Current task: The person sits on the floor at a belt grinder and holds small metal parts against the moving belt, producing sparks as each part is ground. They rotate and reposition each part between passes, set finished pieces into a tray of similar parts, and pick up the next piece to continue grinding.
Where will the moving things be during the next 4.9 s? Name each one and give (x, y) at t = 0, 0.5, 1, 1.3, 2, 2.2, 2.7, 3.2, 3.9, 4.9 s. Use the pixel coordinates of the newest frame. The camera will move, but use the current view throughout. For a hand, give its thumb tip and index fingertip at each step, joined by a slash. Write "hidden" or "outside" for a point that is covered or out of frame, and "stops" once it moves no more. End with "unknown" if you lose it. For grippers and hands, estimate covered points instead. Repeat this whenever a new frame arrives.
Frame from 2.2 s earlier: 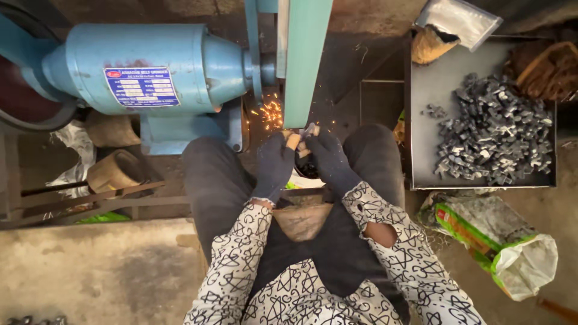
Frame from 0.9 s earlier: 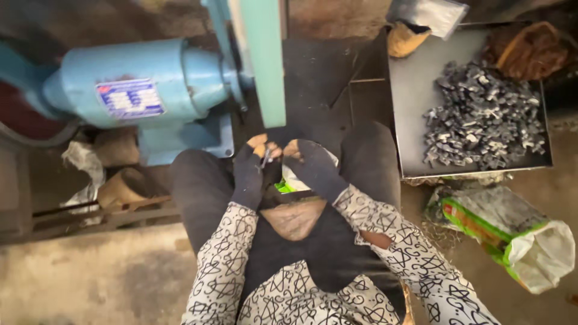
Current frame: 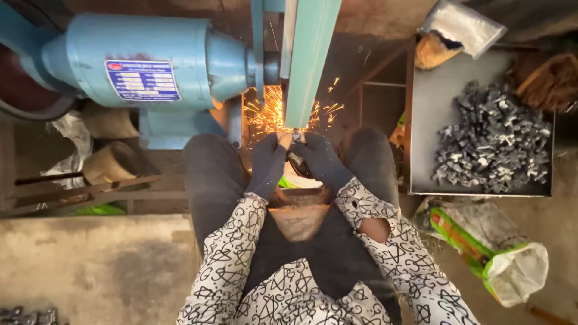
small metal part: (297, 136) (306, 133) (301, 141) (298, 139) (309, 136) (304, 147) (301, 133) (311, 126) hidden hidden
left hand: (288, 137)/(288, 141) (295, 143)/(299, 148) (297, 146)/(299, 134) (290, 140)/(297, 133) (298, 141)/(296, 138) (293, 137)/(300, 138) (292, 139)/(296, 136) (296, 137)/(297, 141) (319, 177)/(312, 168) (283, 145)/(288, 136)
right hand: (294, 149)/(299, 155) (305, 144)/(301, 140) (306, 149)/(305, 144) (304, 145)/(297, 145) (316, 141)/(311, 137) (317, 151)/(313, 139) (305, 133)/(306, 136) (314, 131)/(311, 132) (424, 127)/(427, 121) (292, 157)/(288, 160)

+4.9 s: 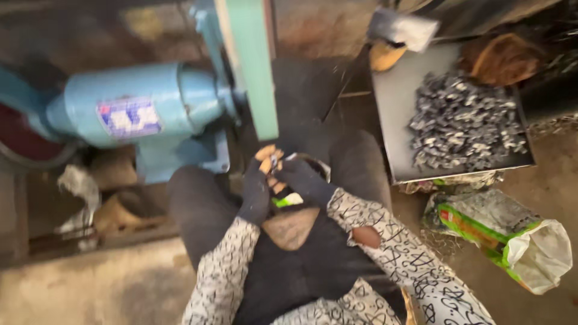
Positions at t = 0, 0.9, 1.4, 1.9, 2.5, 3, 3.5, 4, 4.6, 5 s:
small metal part: (275, 162) (278, 151) (283, 147) (284, 145) (279, 151) (280, 151) (277, 155) (282, 152) (285, 154) (280, 159)
right hand: (275, 170)/(273, 174) (276, 160)/(280, 166) (285, 156)/(285, 161) (287, 156)/(284, 148) (279, 162)/(273, 161) (279, 161)/(278, 158) (280, 163)/(274, 164) (289, 156)/(288, 155) (295, 160)/(292, 149) (286, 161)/(283, 158)

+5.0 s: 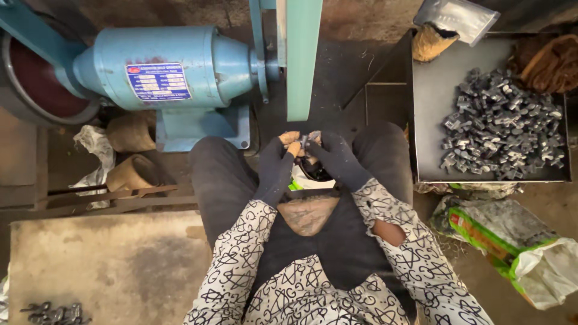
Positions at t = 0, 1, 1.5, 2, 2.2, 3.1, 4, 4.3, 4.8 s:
small metal part: (303, 143) (323, 126) hidden hidden hidden hidden hidden hidden hidden
small metal part: hidden hidden (454, 114) (341, 142) (297, 153) (303, 136) (302, 136) (311, 130) (310, 131)
left hand: (297, 145)/(296, 135) (305, 138)/(304, 140) (323, 172)/(320, 165) (289, 139)/(295, 136) (293, 140)/(300, 138) (294, 139)/(301, 137) (294, 138)/(294, 133) (300, 137)/(300, 138) (299, 145)/(299, 136)
right hand: (310, 146)/(307, 143) (319, 130)/(316, 131) (443, 116)/(448, 114) (312, 152)/(312, 147) (295, 160)/(295, 164) (299, 148)/(295, 145) (302, 146)/(303, 143) (308, 140)/(304, 141) (312, 141)/(310, 132)

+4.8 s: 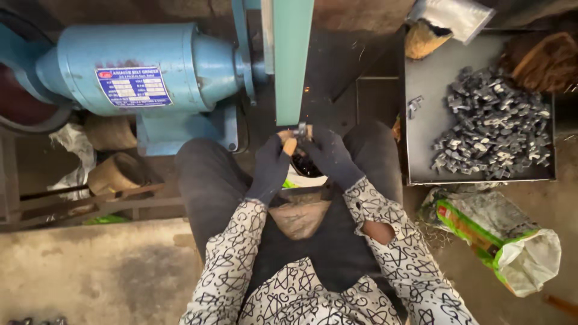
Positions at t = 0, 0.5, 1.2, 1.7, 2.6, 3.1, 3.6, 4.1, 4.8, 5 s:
small metal part: (415, 107) (415, 107) (415, 107) (415, 107) (415, 107) (350, 133) (283, 162) (291, 134) (298, 129) (299, 130)
left hand: (290, 145)/(289, 136) (285, 133)/(292, 134) (288, 136)/(296, 135) (287, 141)/(282, 132) (306, 148)/(309, 150) (316, 165)/(312, 161) (278, 142)/(287, 138) (283, 137)/(289, 132) (290, 139)/(291, 138) (290, 139)/(288, 142)
right hand: (303, 143)/(301, 133) (300, 136)/(296, 135) (310, 143)/(308, 135) (299, 141)/(299, 143) (341, 133)/(337, 125) (404, 87)/(414, 82) (290, 161)/(289, 162) (290, 143)/(292, 148) (299, 140)/(297, 135) (299, 138)/(298, 138)

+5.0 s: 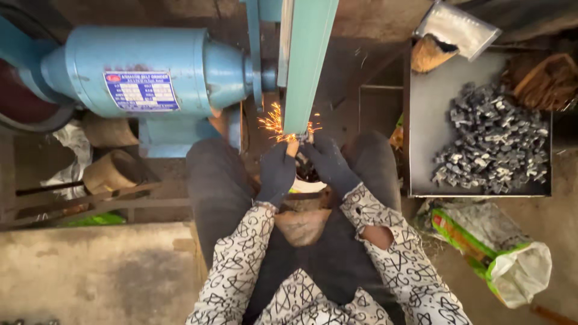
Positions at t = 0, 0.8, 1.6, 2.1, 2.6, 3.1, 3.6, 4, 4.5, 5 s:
small metal part: (303, 138) (296, 139) (308, 155) (299, 140) (311, 131) hidden hidden hidden hidden hidden
left hand: (293, 146)/(291, 149) (286, 139)/(290, 136) (295, 152)/(298, 147) (292, 143)/(294, 141) (297, 143)/(299, 146) (334, 184)/(349, 188) (319, 200)/(317, 179) (321, 198)/(314, 179) (327, 167)/(329, 163) (272, 145)/(284, 140)
right hand: (303, 146)/(301, 145) (303, 140)/(299, 141) (313, 159)/(316, 139) (302, 138)/(300, 141) (313, 134)/(309, 135) (341, 135)/(335, 130) (434, 159)/(447, 148) (435, 139)/(445, 136) (417, 134)/(417, 120) (287, 181)/(285, 166)

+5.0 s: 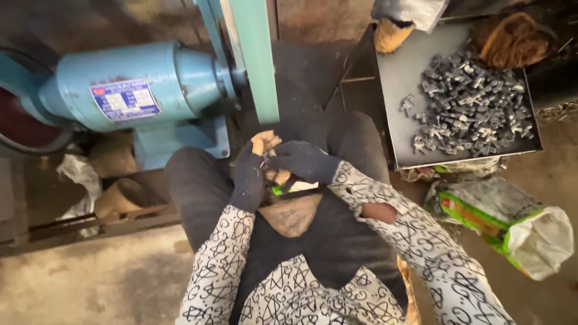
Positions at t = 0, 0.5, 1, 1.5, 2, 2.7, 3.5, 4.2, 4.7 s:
small metal part: (267, 161) (276, 135) (279, 138) (285, 132) (282, 141) (287, 136) (287, 140) (293, 122) hidden
small metal part: (406, 105) (406, 105) (406, 105) (406, 105) (406, 105) (406, 105) (406, 105) (406, 105) (341, 133)
left hand: (256, 141)/(268, 136) (267, 142)/(273, 134) (269, 141)/(276, 139) (277, 140)/(274, 137) (279, 143)/(281, 134) (277, 141)/(280, 140) (276, 145)/(274, 137) (279, 136)/(281, 139) (306, 179)/(299, 179)
right hand: (271, 169)/(268, 156) (276, 148)/(275, 151) (279, 149)/(280, 151) (288, 144)/(285, 146) (287, 145)/(288, 139) (291, 141)/(292, 141) (288, 143)/(286, 144) (294, 127)/(293, 129) (397, 104)/(422, 93)

